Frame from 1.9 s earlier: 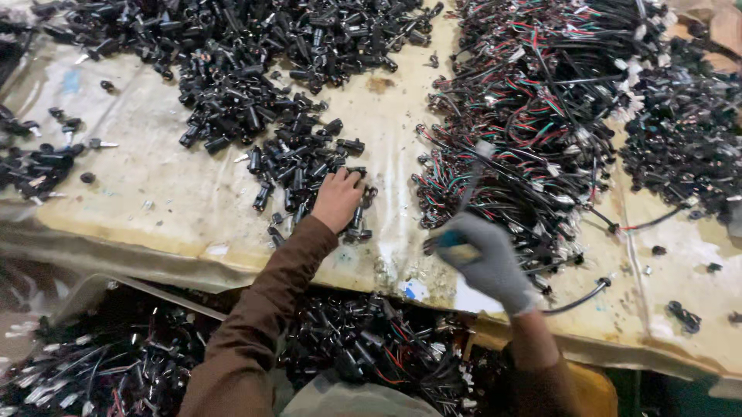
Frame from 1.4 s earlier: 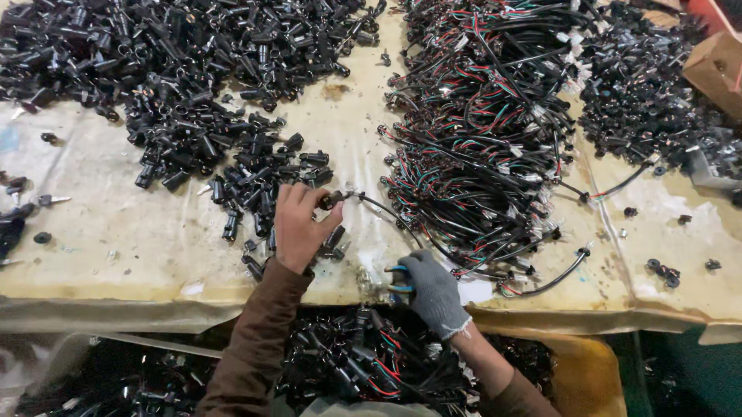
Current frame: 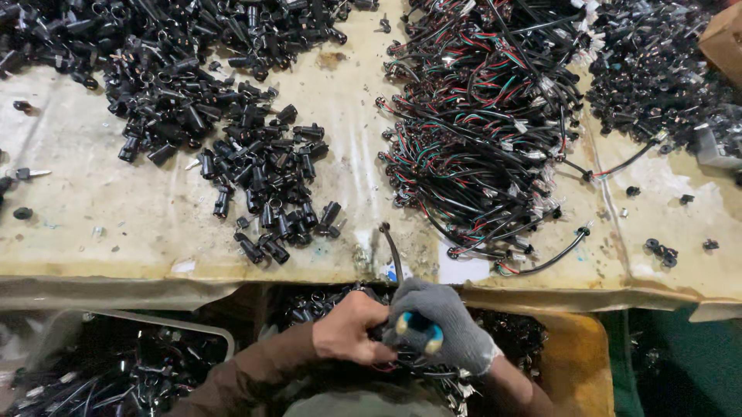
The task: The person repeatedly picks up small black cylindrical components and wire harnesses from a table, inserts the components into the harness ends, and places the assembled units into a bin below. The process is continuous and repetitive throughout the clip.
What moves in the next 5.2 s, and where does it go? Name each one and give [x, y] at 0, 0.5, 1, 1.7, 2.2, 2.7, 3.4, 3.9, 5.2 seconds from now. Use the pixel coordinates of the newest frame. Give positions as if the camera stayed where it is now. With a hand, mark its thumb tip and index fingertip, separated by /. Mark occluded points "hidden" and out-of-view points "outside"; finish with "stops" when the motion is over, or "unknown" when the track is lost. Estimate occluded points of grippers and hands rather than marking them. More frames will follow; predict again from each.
blue-handled pliers: [417, 331] [487, 328] [488, 331] [462, 257] [535, 222] [383, 244] [394, 305] [441, 290] [409, 305]
black lock cylinder: [380, 332] [397, 367] [398, 377] hidden hidden hidden hidden hidden hidden
black wire harness: [395, 259] [389, 290] [398, 298] [421, 353] hidden hidden hidden hidden hidden
black lock cylinder: hidden hidden hidden hidden [328, 210] [339, 246] [366, 312] [376, 305] [360, 286]
black wire harness: hidden hidden hidden hidden hidden [421, 190] [374, 242] [394, 253] [409, 243]
left hand: [394, 357]/[397, 334] [407, 371]/[405, 348] [408, 391]/[410, 362] [361, 394]/[392, 369] [337, 216]/[323, 206] [322, 235]/[349, 239] [381, 327]/[376, 309] [389, 310]/[379, 290] [364, 300]/[363, 273]
right hand: [406, 341]/[405, 318] [453, 339]/[440, 344] [487, 355]/[460, 367] [451, 260]/[462, 250] [482, 214]/[483, 213] [390, 253]/[388, 237] [378, 310]/[375, 293] [397, 298]/[406, 282] [409, 307]/[400, 284]

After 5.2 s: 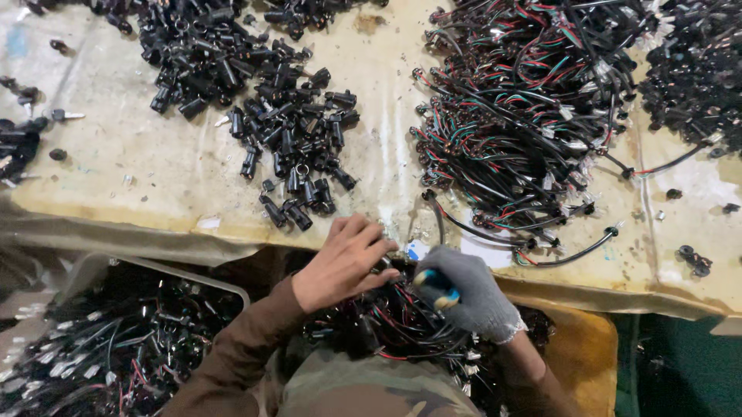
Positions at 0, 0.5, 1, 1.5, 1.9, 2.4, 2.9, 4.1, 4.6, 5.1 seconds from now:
blue-handled pliers: [434, 290] [437, 295] [419, 262] [405, 234] [438, 243] [438, 268] [496, 278] [490, 239] [406, 231] [445, 233]
black lock cylinder: hidden hidden hidden [342, 169] [376, 219] [394, 278] [415, 328] hidden hidden hidden
black wire harness: hidden hidden hidden [431, 178] [440, 181] [398, 225] [426, 252] hidden hidden hidden
black lock cylinder: hidden hidden hidden hidden hidden hidden hidden hidden [366, 232] [385, 245]
black wire harness: hidden hidden hidden hidden hidden hidden hidden [491, 152] [433, 173] [444, 189]
left hand: [388, 278]/[390, 252] [421, 305]/[424, 243] [345, 244]/[342, 219] [344, 180]/[346, 157] [396, 241]/[386, 216] [407, 302]/[405, 281] [428, 340]/[431, 310] [340, 196]/[332, 179] [379, 249]/[367, 222] [392, 260]/[397, 252]
right hand: [433, 291]/[427, 266] [410, 294]/[425, 271] [659, 122]/[672, 114] [400, 243]/[407, 225] [418, 248]/[427, 235] [400, 281]/[404, 266] [510, 290]/[476, 302] [442, 236]/[436, 217] [416, 238]/[407, 219] [420, 235]/[431, 224]

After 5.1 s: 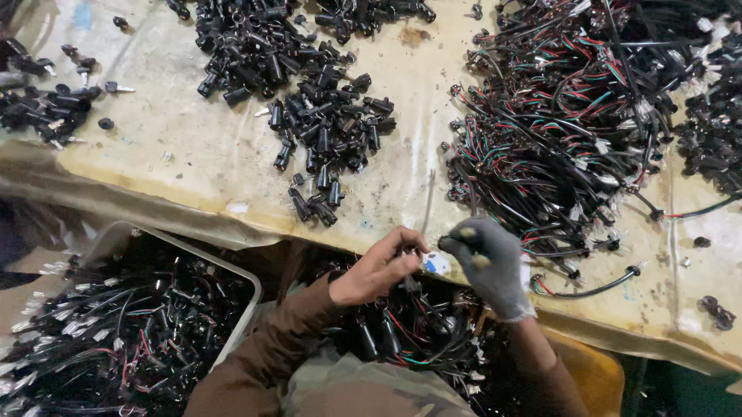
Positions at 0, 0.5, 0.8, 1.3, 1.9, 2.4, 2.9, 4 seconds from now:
blue-handled pliers: [471, 247] [457, 285] [544, 319] [553, 295] [597, 232] [439, 230] [432, 237] [468, 295]
black lock cylinder: [408, 251] [411, 285] [436, 341] [384, 341] hidden hidden hidden hidden
black wire harness: [474, 203] [420, 231] [438, 271] [445, 308] hidden hidden hidden hidden
black lock cylinder: hidden hidden hidden hidden hidden [390, 176] [405, 237] [410, 287]
black wire harness: hidden hidden hidden hidden hidden [494, 180] [484, 181] [446, 235]
left hand: [414, 267]/[419, 260] [423, 302]/[423, 281] [447, 355]/[448, 329] [401, 359]/[418, 342] [404, 126]/[397, 92] [391, 183]/[395, 162] [424, 258]/[407, 222] [421, 305]/[417, 288]
right hand: [444, 246]/[456, 236] [425, 281]/[438, 273] [561, 335]/[514, 344] [521, 269]/[522, 270] [580, 221]/[586, 221] [433, 233]/[451, 229] [432, 249]/[438, 231] [439, 291]/[448, 281]

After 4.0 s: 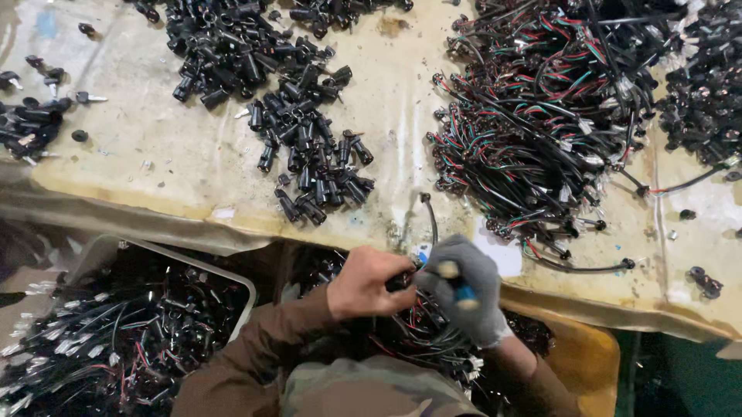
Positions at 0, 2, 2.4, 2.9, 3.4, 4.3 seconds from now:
blue-handled pliers: [457, 285] [406, 231] [406, 215] [473, 274] [444, 274] [532, 348]
black wire harness: [432, 226] [425, 311] [425, 311] [425, 311] hidden hidden
black lock cylinder: hidden [364, 165] [372, 237] [395, 271] [397, 276] [421, 340]
black wire harness: hidden [454, 136] [450, 160] [448, 194] [393, 220] [415, 271]
left hand: [412, 297]/[407, 281] [375, 173]/[355, 155] [377, 257]/[384, 236] [413, 286]/[410, 271] [409, 296]/[406, 274] [436, 355]/[429, 332]
right hand: [427, 283]/[436, 272] [413, 234]/[417, 222] [411, 223]/[414, 211] [414, 264]/[425, 252] [414, 287]/[428, 270] [523, 369]/[491, 359]

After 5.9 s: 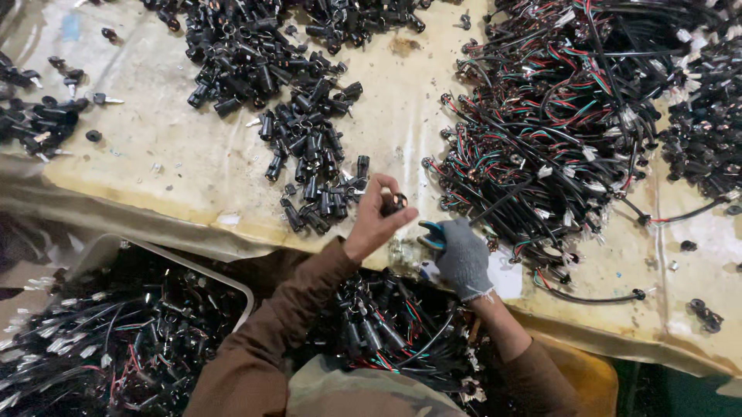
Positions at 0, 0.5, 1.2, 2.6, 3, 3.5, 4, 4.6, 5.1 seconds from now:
blue-handled pliers: [432, 236] [464, 279] [495, 305] [424, 234] [426, 237] [452, 293] [548, 320] [539, 269] [457, 129]
black lock cylinder: [393, 204] [407, 246] [413, 299] hidden hidden hidden hidden hidden hidden
black wire harness: [501, 200] [494, 219] [444, 245] hidden hidden hidden hidden hidden hidden
black lock cylinder: hidden hidden hidden [379, 166] [396, 220] [413, 292] [428, 324] [421, 321] hidden
black wire harness: hidden hidden hidden [485, 217] [486, 220] [453, 223] [457, 263] [457, 288] [421, 303]
left hand: [410, 207]/[398, 192] [412, 255]/[420, 254] [428, 312]/[425, 296] [380, 166]/[379, 159] [417, 223]/[395, 205] [422, 317]/[423, 294] [436, 330]/[436, 314] [418, 341]/[429, 325] [386, 330]/[419, 309]
right hand: [433, 241]/[438, 229] [442, 272]/[450, 264] [451, 302]/[455, 289] [425, 248]/[429, 228] [419, 239]/[433, 233] [437, 306]/[439, 285] [544, 322]/[504, 326] [502, 269]/[488, 276] [458, 133]/[467, 134]

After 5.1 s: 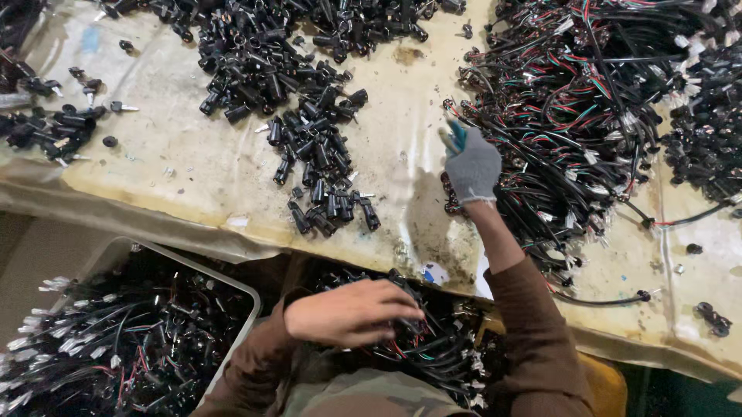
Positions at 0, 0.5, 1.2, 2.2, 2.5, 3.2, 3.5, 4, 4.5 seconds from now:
blue-handled pliers: [453, 136] [429, 231] [430, 242] [450, 284] [535, 311] [450, 212] [496, 238] [428, 241] [507, 282]
black lock cylinder: hidden [377, 196] [404, 261] [408, 288] [430, 336] hidden hidden hidden hidden
black wire harness: hidden [467, 151] [460, 192] [399, 238] [424, 264] hidden hidden hidden hidden
black lock cylinder: hidden hidden hidden hidden hidden hidden hidden [382, 206] [411, 271]
black wire harness: hidden hidden hidden [489, 222] [489, 222] [509, 223] [502, 220] [491, 214] [506, 218]
left hand: [386, 334]/[418, 312] [383, 212]/[383, 189] [404, 254]/[416, 257] [422, 311]/[416, 294] [439, 348]/[433, 324] [380, 377]/[411, 360] [370, 215]/[345, 205] [383, 222]/[378, 202] [423, 293]/[428, 272]
right hand: [455, 139]/[464, 140] [422, 238]/[429, 225] [422, 254]/[432, 233] [422, 281]/[429, 274] [540, 322]/[506, 322] [438, 218]/[457, 217] [465, 231]/[469, 227] [432, 254]/[432, 229] [447, 266]/[459, 257]

